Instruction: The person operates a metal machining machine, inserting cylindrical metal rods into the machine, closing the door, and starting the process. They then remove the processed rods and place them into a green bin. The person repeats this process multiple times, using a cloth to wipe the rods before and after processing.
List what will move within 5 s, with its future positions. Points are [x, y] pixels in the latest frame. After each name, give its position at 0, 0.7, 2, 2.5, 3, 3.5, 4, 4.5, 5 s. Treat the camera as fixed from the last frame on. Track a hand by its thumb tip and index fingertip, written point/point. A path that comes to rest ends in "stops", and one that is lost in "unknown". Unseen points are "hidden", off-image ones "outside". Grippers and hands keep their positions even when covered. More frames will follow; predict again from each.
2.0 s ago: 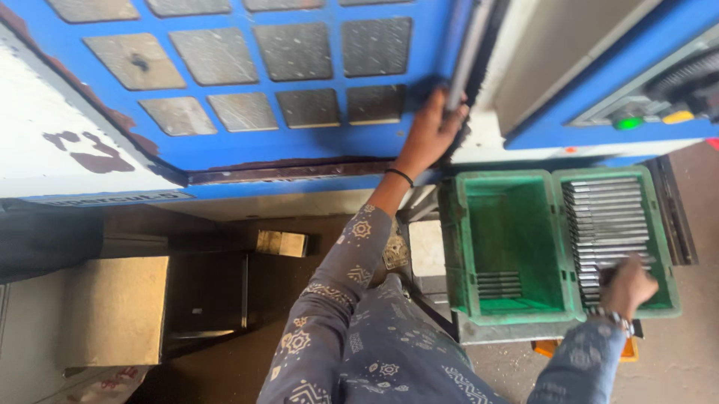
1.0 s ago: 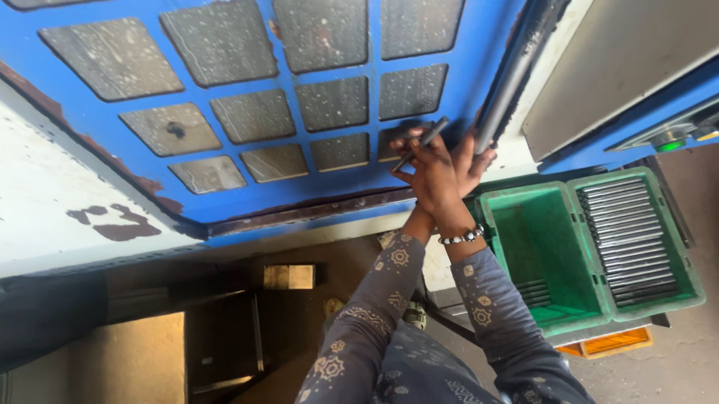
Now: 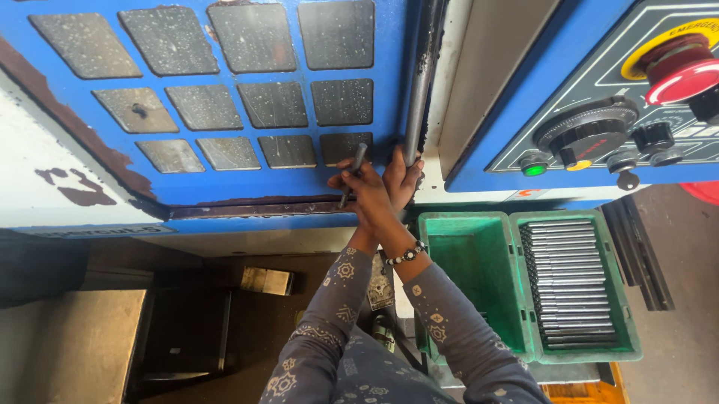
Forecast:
left hand: [426, 155]/[414, 143] [437, 154]/[420, 128] [433, 156]/[418, 134] [428, 158]/[410, 137] stops
right hand: [344, 171]/[341, 163] [339, 160]/[336, 146] [349, 171]/[348, 169] [348, 173]/[345, 170] [340, 174]/[342, 169] [341, 176]/[343, 172] stops

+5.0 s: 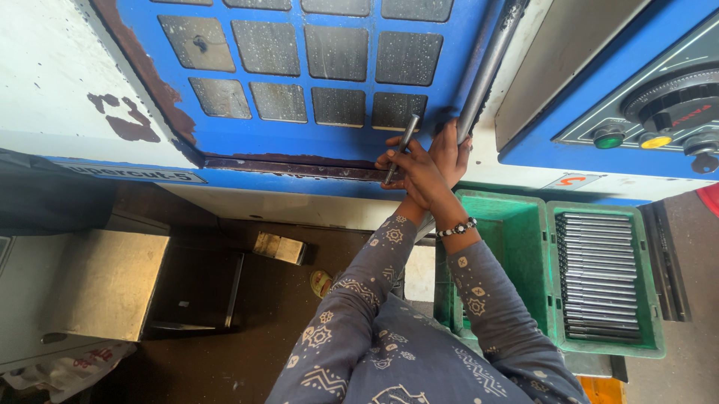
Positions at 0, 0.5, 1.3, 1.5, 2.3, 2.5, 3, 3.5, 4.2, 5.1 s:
blue sliding machine door: [309, 58] [310, 59] [231, 60] [210, 62] [156, 55] [155, 57] [149, 68] [130, 77] [144, 76] [181, 73]
steel rod blank: [401, 149] [404, 150] [423, 155] [368, 139] [299, 66] [291, 46] [283, 58] [272, 43] [268, 44] [261, 47]
machined steel rod: hidden hidden hidden hidden [321, 72] [315, 76] [297, 90] [295, 97] [291, 95] [355, 130]
left hand: [475, 134]/[463, 112] [475, 133]/[463, 110] [389, 140]/[383, 120] [325, 141]/[319, 129] [224, 141]/[217, 140] [223, 143]/[217, 143] [221, 149]/[215, 150] [220, 156]/[214, 158] [222, 150]/[218, 151] [229, 117]/[222, 119]
right hand: [388, 150]/[387, 140] [389, 150]/[388, 142] [451, 150]/[436, 150] [397, 108]/[382, 118] [344, 63]/[331, 58] [329, 51]/[308, 63] [300, 62]/[289, 74] [279, 86]/[315, 80] [273, 106]/[310, 72] [334, 111]/[338, 118]

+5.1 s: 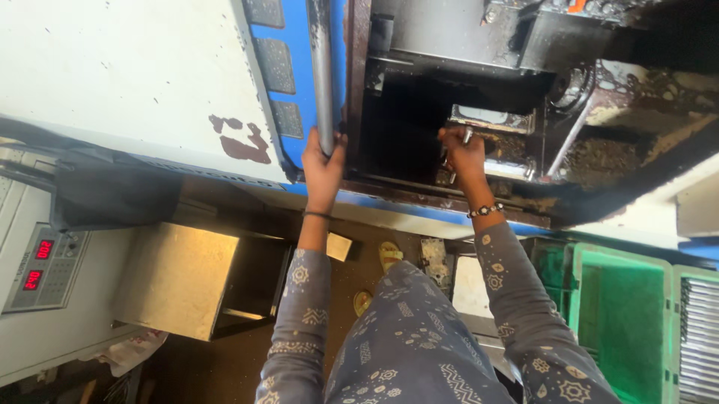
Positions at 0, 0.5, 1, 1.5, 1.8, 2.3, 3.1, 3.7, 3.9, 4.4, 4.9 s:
blue sliding machine door: [301, 84] [264, 123] [242, 140] [273, 138] [275, 136] [250, 147] [249, 146] [230, 98] [252, 82] [266, 72] [297, 37]
machined steel rod: [461, 151] [415, 109] [412, 113] [417, 113] [412, 120] [398, 126] [401, 125] [395, 110] [400, 98] [556, 227] outside
left hand: [344, 135]/[336, 137] [331, 171]/[326, 170] [326, 181]/[322, 182] [329, 179]/[325, 178] [328, 178]/[324, 177] [325, 187]/[321, 194] [327, 181]/[321, 193] [323, 169]/[319, 171] [328, 158]/[322, 157] [334, 147]/[308, 132] [436, 159]/[418, 143]
right hand: [441, 128]/[441, 135] [405, 79]/[412, 80] [404, 86]/[409, 87] [409, 87]/[412, 90] [406, 91]/[408, 88] [371, 133]/[407, 92] [372, 130]/[409, 88] [363, 112]/[404, 73] [366, 101]/[410, 60] [558, 224]/[549, 217] outside

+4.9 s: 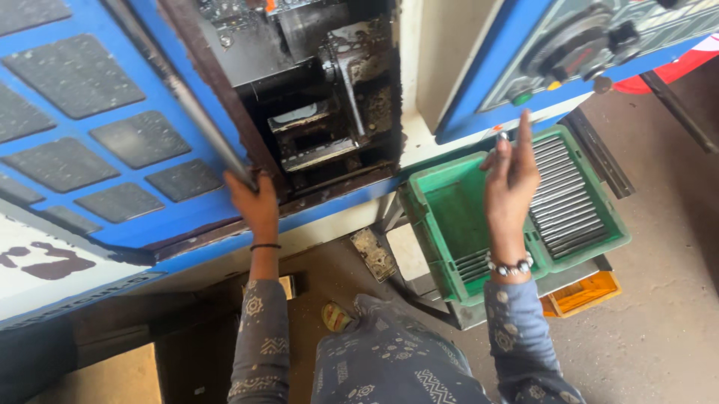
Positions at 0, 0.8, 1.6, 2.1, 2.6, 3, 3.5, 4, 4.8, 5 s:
blue sliding machine door: [118, 129] [231, 141] [231, 141] hidden hidden hidden hidden hidden hidden hidden
machined steel rod: [501, 148] [407, 218] [330, 284] [298, 312] outside outside outside outside outside outside
left hand: [262, 171]/[239, 166] [345, 229]/[339, 205] outside outside outside outside outside outside outside outside
right hand: [497, 137]/[528, 106] [403, 203]/[381, 198] [334, 304]/[337, 304] [282, 325]/[280, 320] outside outside outside outside outside outside

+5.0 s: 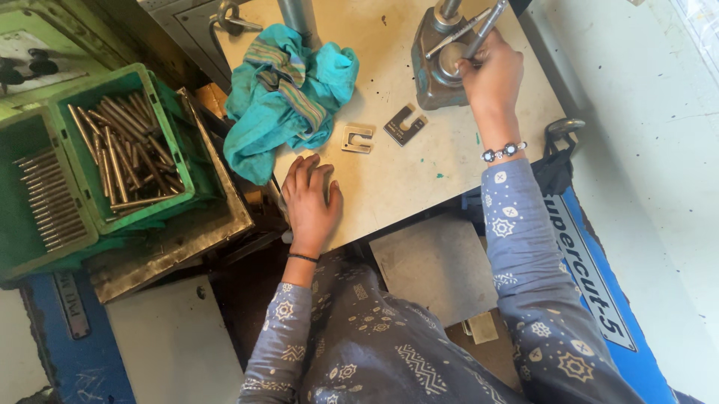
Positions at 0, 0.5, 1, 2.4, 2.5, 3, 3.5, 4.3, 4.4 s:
machined steel rod: [483, 33] [481, 29] [480, 28] [475, 28] [477, 28] [430, 156] [482, 153] [507, 165] [480, 156]
teal cloth: [288, 99] [288, 99] [288, 99] [288, 99] [288, 99] [318, 108] [394, 125] [407, 120] [402, 152]
left hand: [334, 185]/[330, 169] [334, 185]/[330, 169] [334, 185]/[331, 169] [334, 185]/[330, 169] [334, 184]/[331, 168] [304, 136]/[301, 122] [396, 112]/[391, 100] [418, 110]/[425, 101] [420, 126]/[425, 128]
right hand: [459, 63]/[474, 38] [458, 59]/[472, 41] [457, 57]/[474, 41] [454, 55]/[469, 38] [454, 59]/[470, 39] [390, 159]/[402, 150] [455, 144]/[463, 138] [476, 153]/[490, 146] [447, 141]/[456, 132]

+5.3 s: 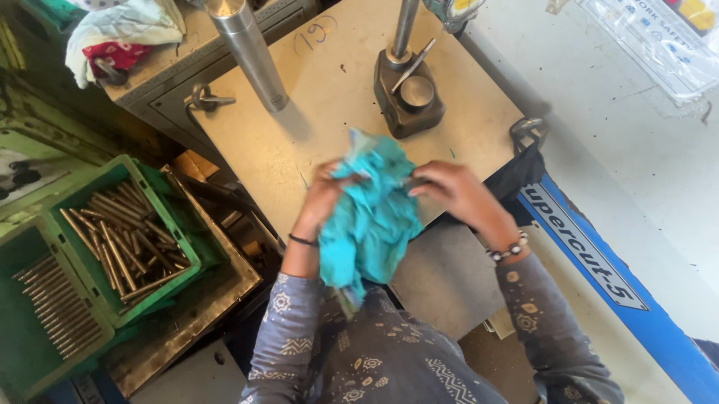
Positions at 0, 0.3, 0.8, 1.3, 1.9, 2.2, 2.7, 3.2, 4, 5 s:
machined steel rod: [411, 182] [456, 99] [436, 72] [435, 73] [435, 69] [435, 69] [430, 65] [429, 62] [431, 61] [430, 70]
teal cloth: [368, 213] [349, 187] [350, 188] [348, 190] [348, 191] [347, 191] [347, 188] stops
left hand: [361, 175]/[363, 166] [317, 168]/[296, 152] [316, 177]/[295, 165] [314, 176]/[294, 164] [314, 177]/[295, 165] [314, 178]/[295, 164] [312, 177]/[293, 165] [313, 176]/[293, 164] [314, 177]/[295, 164] [303, 172]/[296, 164]
right hand: [417, 192]/[417, 177] [454, 99]/[466, 92] [428, 77]/[440, 64] [422, 96]/[429, 85] [419, 90]/[432, 70] [423, 87]/[430, 75] [419, 83]/[426, 69] [418, 81]/[424, 64] [419, 82]/[426, 61] [419, 79]/[422, 70]

